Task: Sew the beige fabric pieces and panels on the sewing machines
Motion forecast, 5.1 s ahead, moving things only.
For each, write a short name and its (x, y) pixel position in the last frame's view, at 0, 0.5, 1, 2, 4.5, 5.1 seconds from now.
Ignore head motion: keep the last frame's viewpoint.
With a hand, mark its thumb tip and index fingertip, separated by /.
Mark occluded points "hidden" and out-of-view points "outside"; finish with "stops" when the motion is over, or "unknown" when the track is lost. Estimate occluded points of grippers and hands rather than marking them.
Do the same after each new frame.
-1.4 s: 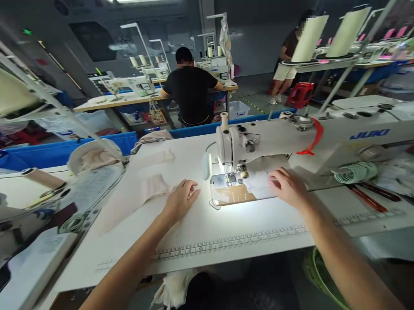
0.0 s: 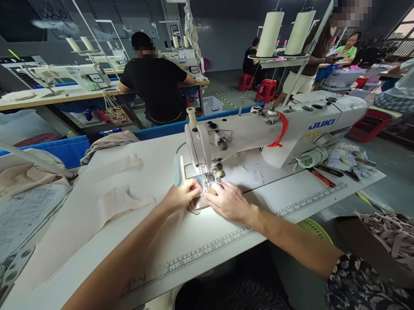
beige fabric panel: (163, 239) (165, 237) (167, 236) (164, 233) (140, 244) (122, 260)
beige fabric panel: (99, 214) (99, 214) (99, 214) (99, 214) (99, 214) (73, 224)
left hand: (202, 189)/(198, 194) (202, 189)/(199, 194) (202, 189)/(200, 193) (205, 195)/(208, 191) unknown
right hand: (208, 201)/(209, 198) (214, 199)/(215, 200) (211, 200)/(209, 197) (221, 185)/(218, 189) (202, 203)/(199, 205) (217, 188)/(211, 192)

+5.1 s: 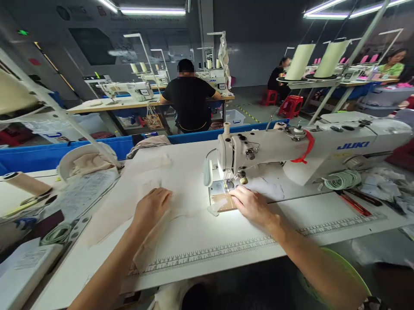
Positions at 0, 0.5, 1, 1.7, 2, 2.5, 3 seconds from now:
beige fabric panel: (152, 241) (162, 241) (160, 220) (162, 218) (165, 215) (182, 201) (158, 223)
beige fabric panel: (133, 200) (177, 243) (202, 219) (203, 218) (206, 217) (212, 211) (192, 206)
small sheer white fabric piece: (218, 206) (218, 207) (224, 199) (224, 199) (223, 199) (223, 199) (227, 194)
left hand: (169, 194)/(170, 197) (188, 208)/(187, 213) (223, 197)/(217, 201) (220, 197)/(217, 199) (218, 196)/(215, 200) (219, 210)/(225, 203) (222, 203)/(226, 197)
right hand: (236, 195)/(230, 198) (229, 207)/(228, 208) (228, 205)/(228, 205) (235, 201)/(229, 202) (231, 204)/(227, 203) (227, 205)/(226, 203) (244, 192)/(237, 193)

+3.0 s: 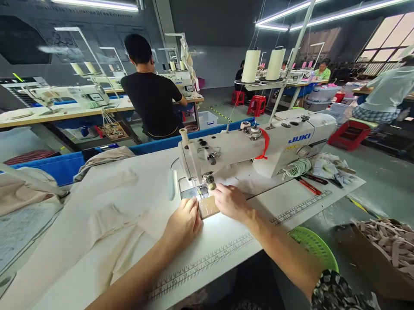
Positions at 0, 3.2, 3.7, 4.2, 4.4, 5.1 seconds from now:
beige fabric panel: (120, 256) outside hidden hidden hidden hidden
beige fabric panel: (155, 228) (194, 302) hidden hidden hidden hidden
left hand: (197, 212)/(202, 204) outside unknown
right hand: (219, 195)/(213, 197) (206, 269)/(205, 267) unknown

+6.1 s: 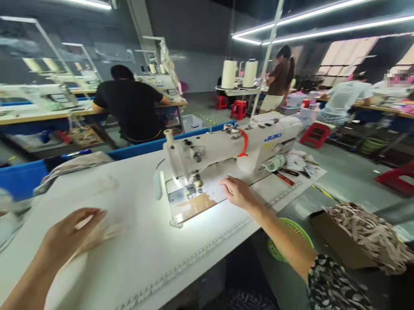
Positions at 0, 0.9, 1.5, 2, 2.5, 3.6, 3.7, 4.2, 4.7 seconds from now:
beige fabric panel: hidden (136, 249) (144, 251) (145, 249) (143, 247) (146, 249) (146, 248) (143, 238) (142, 237)
small sheer white fabric piece: hidden (183, 212) (185, 213) (186, 213) (186, 206) (190, 201) (191, 201) (190, 198) (188, 198)
right hand: (223, 188)/(217, 189) (191, 214)/(191, 214) (192, 213)/(191, 213) (197, 210)/(195, 213) (193, 215)/(190, 214) (203, 196)/(201, 201) (201, 194)/(200, 198) (198, 186)/(200, 192) (200, 189)/(201, 194)

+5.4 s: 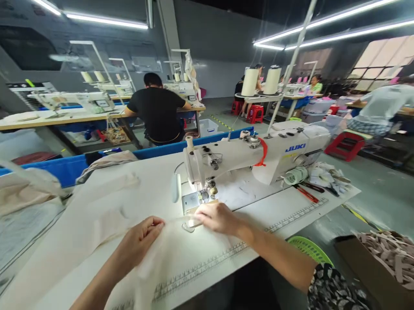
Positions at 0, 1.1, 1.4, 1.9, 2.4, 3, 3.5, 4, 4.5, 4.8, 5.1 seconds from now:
beige fabric panel: (149, 267) (107, 281) (122, 270) (129, 249) (129, 249) (125, 257) (121, 264) (124, 261) stops
beige fabric panel: (96, 234) (89, 239) (142, 266) (170, 243) (170, 243) (159, 240) (153, 232) (152, 229) stops
small sheer white fabric piece: (193, 220) (195, 222) (193, 221) (197, 214) (200, 213) (200, 208) (201, 207) (203, 203) stops
left hand: (165, 224)/(164, 234) (93, 218)/(90, 217) (169, 223)/(167, 232) (195, 210)/(192, 214) (195, 210)/(192, 215) (195, 213)/(197, 218) (199, 221)/(202, 213) (200, 213)/(201, 211) (199, 214)/(203, 210) (199, 213)/(203, 209) (199, 211)/(203, 207)
right hand: (197, 216)/(197, 220) (210, 213)/(207, 221) (208, 220)/(204, 228) (204, 225)/(204, 225) (209, 214)/(204, 212) (207, 217)/(205, 216) (212, 207)/(209, 206) (216, 201)/(214, 203) (212, 191)/(213, 197) stops

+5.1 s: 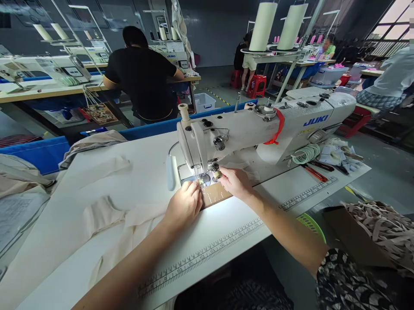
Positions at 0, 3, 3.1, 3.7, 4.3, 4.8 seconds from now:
beige fabric panel: (85, 221) (85, 221) (85, 221) (85, 221) (85, 221) (72, 240)
small sheer white fabric piece: hidden hidden hidden (231, 169) (177, 195) hidden
right hand: (216, 171)/(218, 180) (245, 168)/(240, 171) (245, 168)/(241, 171) (245, 172)/(243, 173) (249, 169)/(246, 171) (246, 170)/(241, 169)

